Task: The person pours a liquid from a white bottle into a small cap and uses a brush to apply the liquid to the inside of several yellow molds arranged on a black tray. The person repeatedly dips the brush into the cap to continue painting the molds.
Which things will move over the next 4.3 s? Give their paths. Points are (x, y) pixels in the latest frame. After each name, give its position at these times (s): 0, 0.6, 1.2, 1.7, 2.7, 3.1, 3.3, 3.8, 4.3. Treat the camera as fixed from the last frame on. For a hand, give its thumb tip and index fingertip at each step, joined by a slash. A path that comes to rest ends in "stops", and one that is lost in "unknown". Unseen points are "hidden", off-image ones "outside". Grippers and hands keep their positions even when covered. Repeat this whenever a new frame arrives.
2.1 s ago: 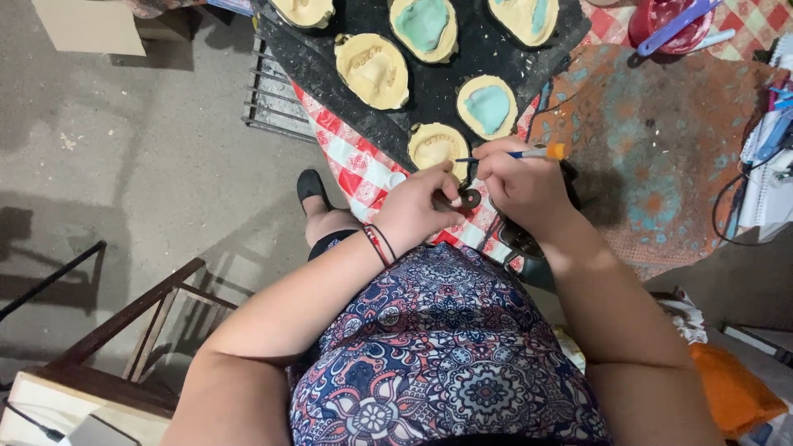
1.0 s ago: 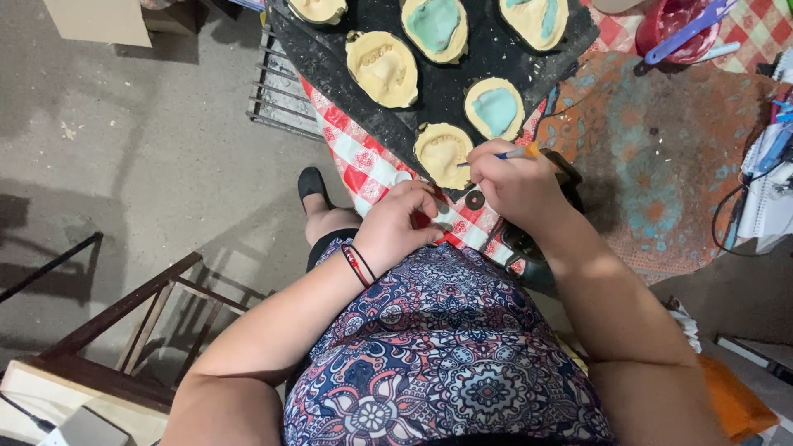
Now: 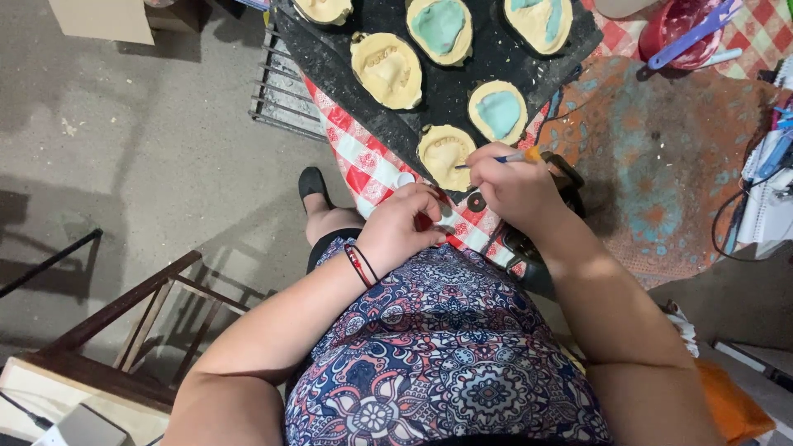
blue paintbrush with orange bristles: (502, 160) (501, 162) (547, 136) (529, 192) (491, 148) (488, 150) (486, 149) (480, 135) (488, 138)
small white cap: (405, 180) (405, 180) (405, 182) (405, 184) (426, 196) (427, 200) stops
left hand: (444, 240)/(435, 220) (443, 239)/(436, 220) (425, 217)/(414, 192) (404, 197)/(405, 173) (433, 213)/(429, 183) (433, 218)/(429, 189) stops
right hand: (492, 168)/(483, 190) (491, 174)/(487, 194) (504, 140)/(509, 145) (491, 178)/(472, 179) (460, 143)/(474, 151) (461, 143)/(469, 148) (460, 146)/(466, 147) (453, 142)/(456, 144) (457, 137)/(451, 141)

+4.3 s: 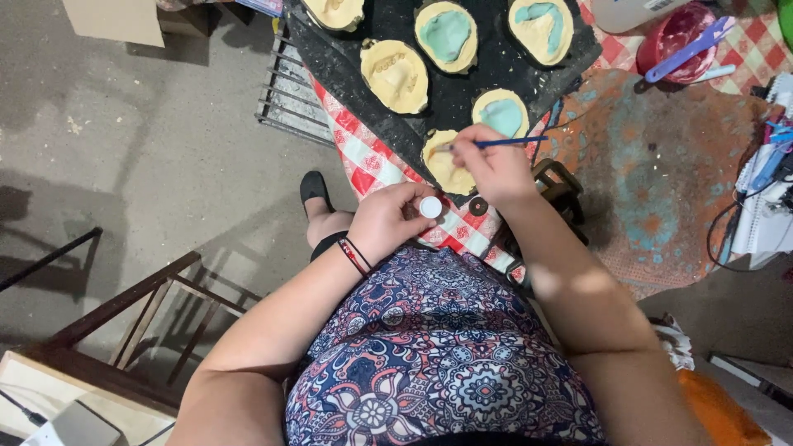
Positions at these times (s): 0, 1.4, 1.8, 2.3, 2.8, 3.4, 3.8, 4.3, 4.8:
blue paintbrush with orange bristles: (491, 144) (486, 179) (495, 184) (523, 145) (528, 204) (550, 165) (538, 52) (559, 87) (552, 150)
small white cap: (430, 207) (425, 209) (424, 210) (428, 207) (439, 187) (457, 173) (449, 172) (451, 176) (461, 174)
left hand: (436, 223)/(431, 197) (431, 224)/(427, 198) (431, 225)/(428, 200) (433, 223)/(430, 193) (437, 206)/(439, 174) (460, 191)/(463, 161) (449, 189)/(454, 159) (450, 196)/(452, 165) (462, 193)/(463, 163)
right hand: (461, 142)/(455, 146) (455, 170)/(456, 175) (472, 175)/(474, 186) (496, 150)/(494, 160) (494, 196)/(479, 198) (512, 162)/(500, 166) (519, 58)/(519, 86) (545, 82)/(538, 93) (523, 139)/(521, 140)

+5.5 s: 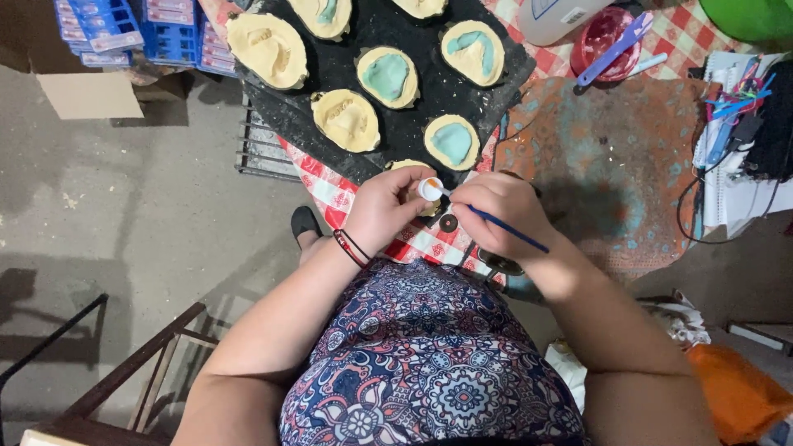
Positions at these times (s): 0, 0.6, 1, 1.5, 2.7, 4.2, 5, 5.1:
blue paintbrush with orange bristles: (487, 217) (551, 144) (521, 106) (502, 113) (484, 91) (518, 115) (501, 89) (470, 92)
small white cap: (430, 188) (428, 192) (426, 202) (427, 206) (427, 215) stops
left hand: (430, 205)/(432, 175) (431, 206)/(431, 179) (429, 218)/(426, 189) (427, 221)/(426, 194) (427, 230)/(428, 201) stops
right hand: (453, 199)/(449, 201) (506, 142)/(499, 154) (489, 110)/(489, 119) (478, 113)/(475, 120) (457, 98)/(460, 106) (496, 119)/(492, 130) (478, 95)/(474, 103) (447, 102)/(446, 111)

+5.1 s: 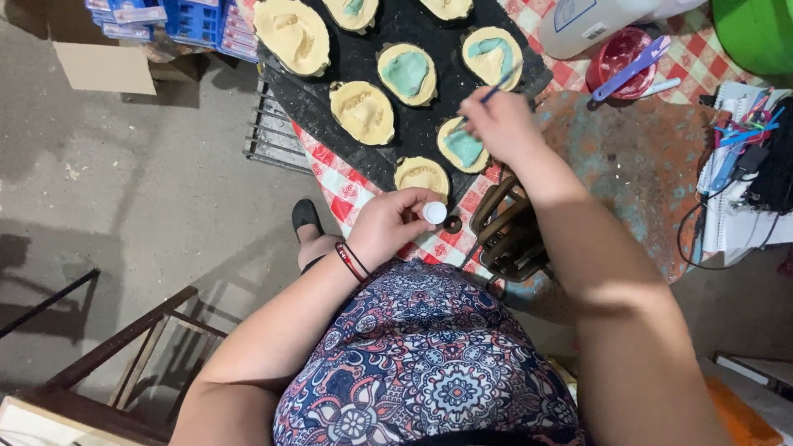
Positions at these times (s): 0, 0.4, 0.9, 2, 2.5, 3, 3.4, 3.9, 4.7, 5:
blue paintbrush with orange bristles: (488, 95) (482, 73) (485, 84) (498, 214) (525, 131) (515, 99) (521, 157) (511, 127) (481, 102) (491, 149)
small white cap: (434, 213) (430, 210) (430, 210) (435, 192) (427, 188) (425, 202) (437, 202) (422, 207) (406, 219) (402, 227)
left hand: (431, 226)/(434, 199) (428, 224)/(434, 198) (428, 225)/(432, 197) (437, 208)/(435, 181) (432, 205)/(426, 175) (429, 218)/(426, 190) (435, 220)/(435, 192) (422, 226)/(422, 196) (406, 234)/(408, 206) (404, 244)/(404, 216)
right hand: (465, 104)/(463, 112) (457, 89)/(461, 110) (463, 106)/(464, 115) (464, 204)/(454, 202) (497, 127)/(488, 131) (494, 111)/(493, 115) (497, 154)/(498, 159) (486, 135)/(483, 140) (455, 106)/(458, 113) (454, 144)/(454, 151)

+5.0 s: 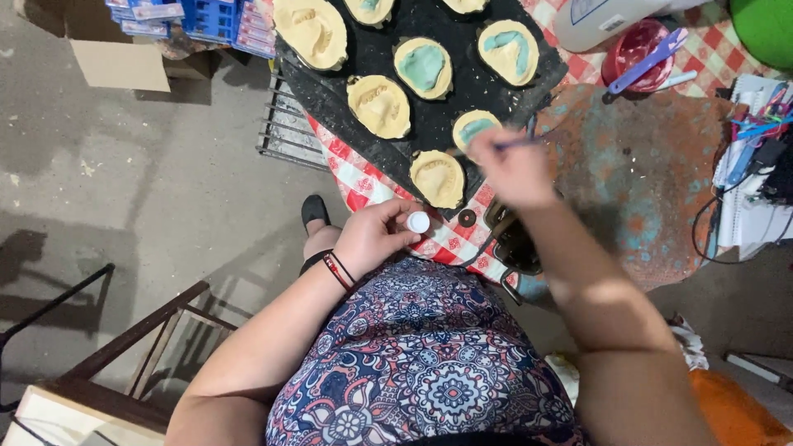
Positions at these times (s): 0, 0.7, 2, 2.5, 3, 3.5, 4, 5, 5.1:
blue paintbrush with orange bristles: (508, 145) (465, 189) (653, 27) (636, 22) (612, 154) (502, 237) (515, 258) (435, 297) (413, 307)
small white cap: (418, 222) (418, 231) (398, 201) (375, 186) (387, 176) (274, 225) (296, 235) (269, 256) (252, 257)
translucent white plastic bottle: (607, 17) (607, 17) outside outside (547, 139) (440, 207) (457, 220) (366, 271) (342, 277)
left hand: (420, 239)/(420, 211) (418, 248)/(420, 220) (406, 216)/(399, 192) (382, 204)/(373, 173) (382, 195)/(399, 147) (267, 244)/(292, 199) (278, 254)/(321, 214) (269, 279)/(290, 234) (252, 277)/(274, 232)
right hand: (471, 140)/(471, 147) (439, 182)/(434, 177) (645, 4)/outside outside (485, 153)/(605, 110) (392, 212)/(445, 201) (418, 236)/(451, 226) (325, 269)/(399, 257) (293, 294)/(388, 256)

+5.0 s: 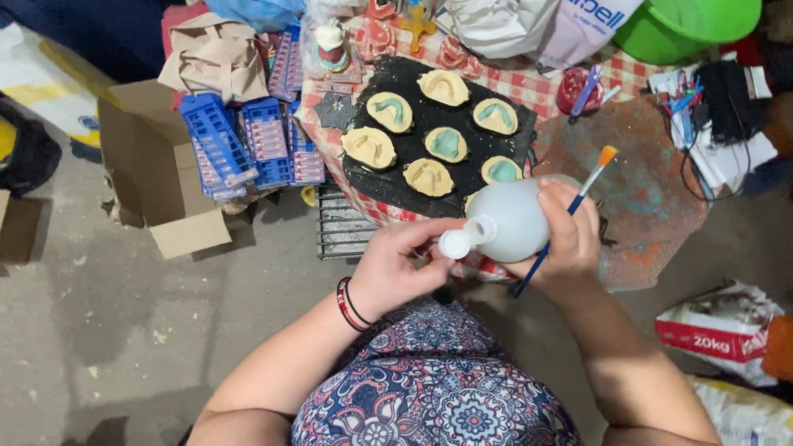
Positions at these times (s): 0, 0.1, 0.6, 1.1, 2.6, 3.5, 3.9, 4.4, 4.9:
blue paintbrush with orange bristles: (567, 216) (558, 226) (603, 169) (569, 88) (459, 114) (444, 122) (460, 133) (467, 136) (489, 123)
small white cap: (454, 244) (444, 248) (372, 259) (396, 216) (430, 186) (430, 192) (429, 194) stops
translucent white plastic bottle: (524, 217) (511, 227) (582, 143) (560, 71) (558, 55) stops
left hand: (455, 261)/(465, 223) (445, 264)/(456, 224) (376, 277)/(375, 245) (402, 230)/(394, 205) (432, 196)/(429, 178) (434, 202)/(428, 184) (433, 204)/(428, 185) stops
right hand: (484, 245)/(540, 199) (474, 264)/(531, 206) (557, 155)/(626, 122) (541, 78)/(593, 57) (447, 117)/(449, 120) (434, 129)/(438, 131) (446, 136)/(446, 136) (455, 135)/(452, 136) (477, 121)/(475, 125)

